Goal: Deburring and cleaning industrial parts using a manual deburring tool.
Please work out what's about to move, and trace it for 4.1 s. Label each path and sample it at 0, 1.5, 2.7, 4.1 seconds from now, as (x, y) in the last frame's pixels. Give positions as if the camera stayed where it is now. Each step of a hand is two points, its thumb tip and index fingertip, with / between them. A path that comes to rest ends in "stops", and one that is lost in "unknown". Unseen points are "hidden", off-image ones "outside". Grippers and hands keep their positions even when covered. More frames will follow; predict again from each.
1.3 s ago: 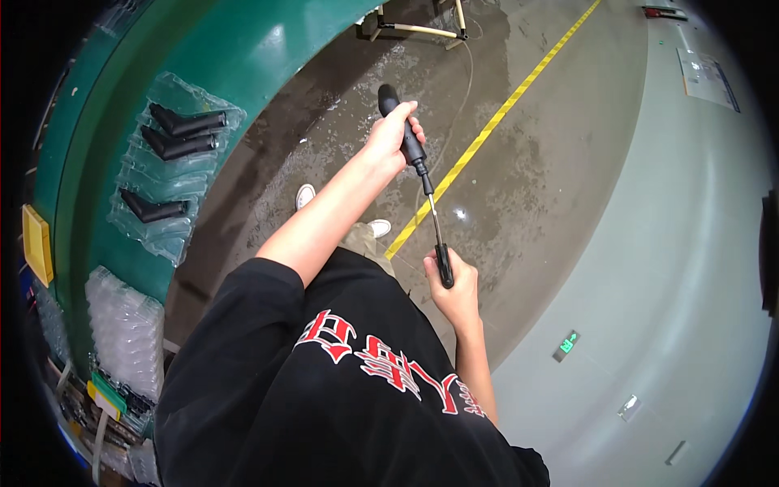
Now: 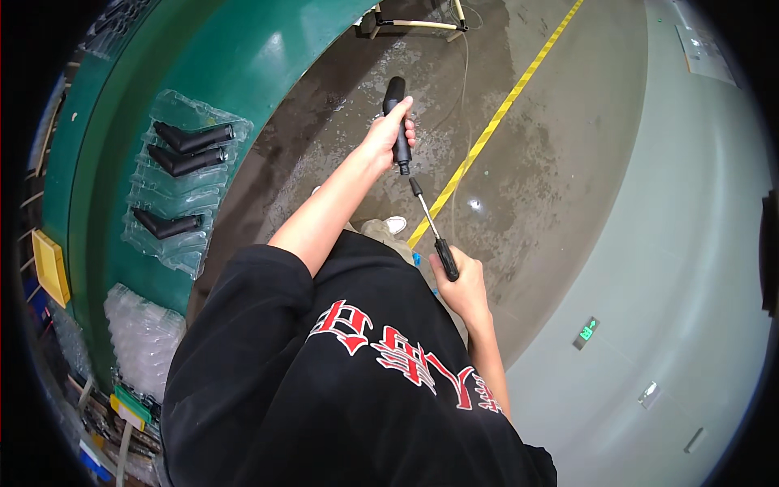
black angled plastic handle part: (397, 122) (367, 147) (353, 138) (457, 183)
black air gun tool with metal nozzle: (442, 250) (413, 251) (412, 254) (530, 195)
left hand: (405, 99)/(407, 118) (371, 119)/(367, 131) (358, 112)/(357, 123) (423, 228)/(417, 219)
right hand: (436, 263)/(446, 270) (408, 264)/(412, 267) (415, 266)/(418, 265) (510, 184)/(498, 161)

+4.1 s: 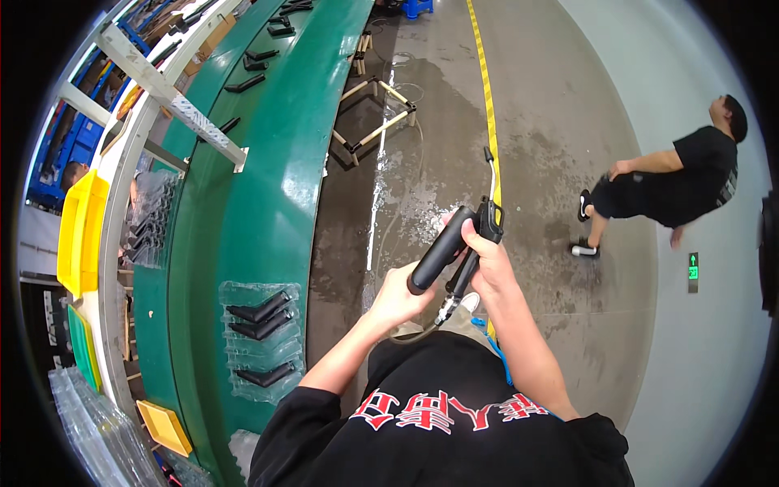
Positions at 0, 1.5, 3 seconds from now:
black angled plastic handle part: (441, 251) (377, 266) (390, 257)
black air gun tool with metal nozzle: (488, 222) (454, 319) (473, 300)
left hand: (435, 298)/(428, 294) (370, 248)/(372, 252) (394, 287)/(386, 286)
right hand: (461, 229)/(450, 216) (453, 330)/(447, 308) (470, 311)/(469, 298)

